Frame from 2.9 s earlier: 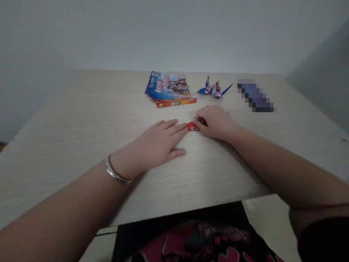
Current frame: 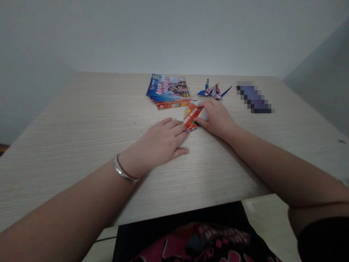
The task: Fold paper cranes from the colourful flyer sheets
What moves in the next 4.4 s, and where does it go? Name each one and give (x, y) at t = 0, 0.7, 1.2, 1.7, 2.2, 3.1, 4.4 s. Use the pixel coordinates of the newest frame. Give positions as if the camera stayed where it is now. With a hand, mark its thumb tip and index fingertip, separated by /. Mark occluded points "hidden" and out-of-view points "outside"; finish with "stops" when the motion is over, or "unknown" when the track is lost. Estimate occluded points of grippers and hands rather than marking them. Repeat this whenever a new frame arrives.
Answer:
left hand: (188, 153)/(186, 137) (190, 151)/(192, 131) (189, 147)/(191, 130) (189, 147)/(191, 131) (188, 147)/(191, 132) (183, 137)/(188, 129) (182, 131)/(175, 138)
right hand: (195, 117)/(196, 108) (199, 117)/(198, 110) (194, 122)/(197, 122) (195, 125)/(201, 124) (214, 120)/(222, 120) (196, 132)/(192, 132) (199, 128)/(200, 130)

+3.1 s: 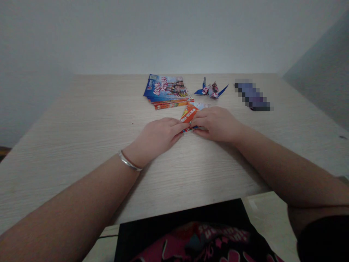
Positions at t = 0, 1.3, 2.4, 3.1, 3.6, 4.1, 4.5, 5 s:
partly folded colourful flyer sheet: (190, 116) (188, 120) (185, 119) (190, 123) (192, 120) (185, 122) (187, 126) (186, 127)
left hand: (182, 134)/(187, 127) (181, 128)/(174, 135) (173, 124)/(173, 127) (172, 133)/(167, 133) (161, 135)/(161, 136) (161, 114)/(165, 116) (178, 137)/(185, 127) (180, 141)/(182, 127)
right hand: (195, 130)/(191, 129) (197, 125)/(198, 127) (194, 120)/(192, 122) (203, 116)/(205, 116) (209, 112)/(211, 113) (202, 122)/(200, 123) (198, 127)/(194, 120) (198, 125)/(196, 114)

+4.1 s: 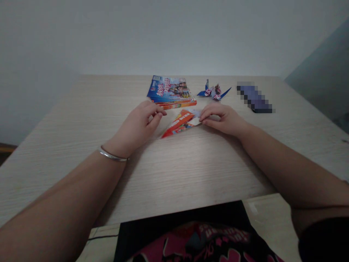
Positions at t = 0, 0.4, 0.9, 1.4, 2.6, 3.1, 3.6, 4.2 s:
partly folded colourful flyer sheet: (184, 122) (186, 127) (185, 127) (183, 128) (188, 129) (193, 129) (193, 118) (189, 112)
left hand: (160, 114)/(164, 116) (177, 137)/(185, 127) (179, 141)/(182, 128) (178, 141)/(179, 129) (180, 133)/(182, 110) (176, 136)/(176, 135) (176, 128)/(171, 130) (182, 124)/(182, 116)
right hand: (201, 123)/(200, 124) (197, 128)/(194, 121) (198, 125)/(196, 115) (206, 129)/(198, 129) (206, 136)/(201, 133) (210, 129)/(204, 129) (211, 121)/(211, 125) (204, 126)/(204, 107)

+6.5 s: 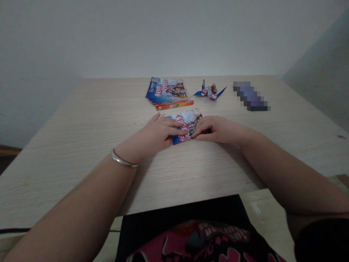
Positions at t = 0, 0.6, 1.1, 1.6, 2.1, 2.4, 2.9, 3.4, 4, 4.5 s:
partly folded colourful flyer sheet: (183, 124) (178, 120) (179, 117) (178, 116) (178, 117) (178, 115) (179, 116) (179, 117) (181, 112) (183, 113)
left hand: (170, 137)/(186, 134) (173, 139)/(181, 127) (180, 135)/(179, 136) (176, 119)/(175, 117) (176, 123)/(174, 100) (176, 122)/(175, 102) (178, 121)/(175, 102) (179, 123)/(178, 110) (181, 124)/(182, 119) (186, 129)/(186, 128)
right hand: (195, 139)/(191, 141) (193, 133)/(188, 132) (190, 130)/(190, 133) (194, 125)/(188, 119) (195, 124)/(187, 121) (194, 122)/(187, 119) (191, 125)/(188, 123) (194, 124)/(191, 125) (192, 119)/(201, 84) (187, 118)/(183, 108)

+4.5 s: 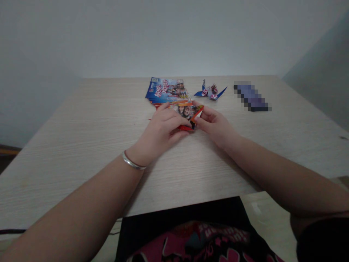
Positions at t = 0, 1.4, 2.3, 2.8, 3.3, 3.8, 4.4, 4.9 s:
partly folded colourful flyer sheet: (185, 114) (184, 125) (185, 128) (185, 115) (185, 108) (191, 107) (190, 111) (189, 113)
left hand: (189, 131)/(189, 130) (177, 115)/(178, 117) (185, 115)/(183, 128) (186, 121)/(188, 119) (189, 119)/(190, 118) (183, 118)/(184, 117) (185, 121)/(180, 125) (182, 122)/(178, 124)
right hand: (190, 119)/(186, 109) (194, 117)/(192, 116) (192, 119)/(198, 116) (190, 119)/(192, 116) (194, 119)/(193, 120) (198, 117)/(199, 118) (195, 121)/(196, 118) (196, 121)/(197, 120)

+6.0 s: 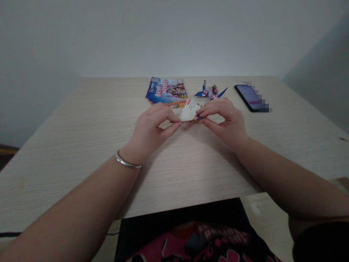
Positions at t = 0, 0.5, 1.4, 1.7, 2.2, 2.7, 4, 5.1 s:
partly folded colourful flyer sheet: (189, 113) (187, 113) (189, 109) (193, 106) (191, 111) (192, 112) (193, 107) (190, 115)
left hand: (180, 122)/(177, 124) (188, 124)/(183, 127) (185, 123)/(178, 129) (182, 122)/(179, 125) (174, 119)/(176, 116) (178, 117)/(180, 116) (174, 114)/(173, 116) (176, 123)/(179, 123)
right hand: (199, 119)/(199, 119) (191, 123)/(192, 124) (192, 122)/(192, 123) (194, 122)/(194, 109) (197, 109)/(202, 117) (195, 116)/(193, 114) (197, 116)/(198, 117) (202, 112)/(202, 105)

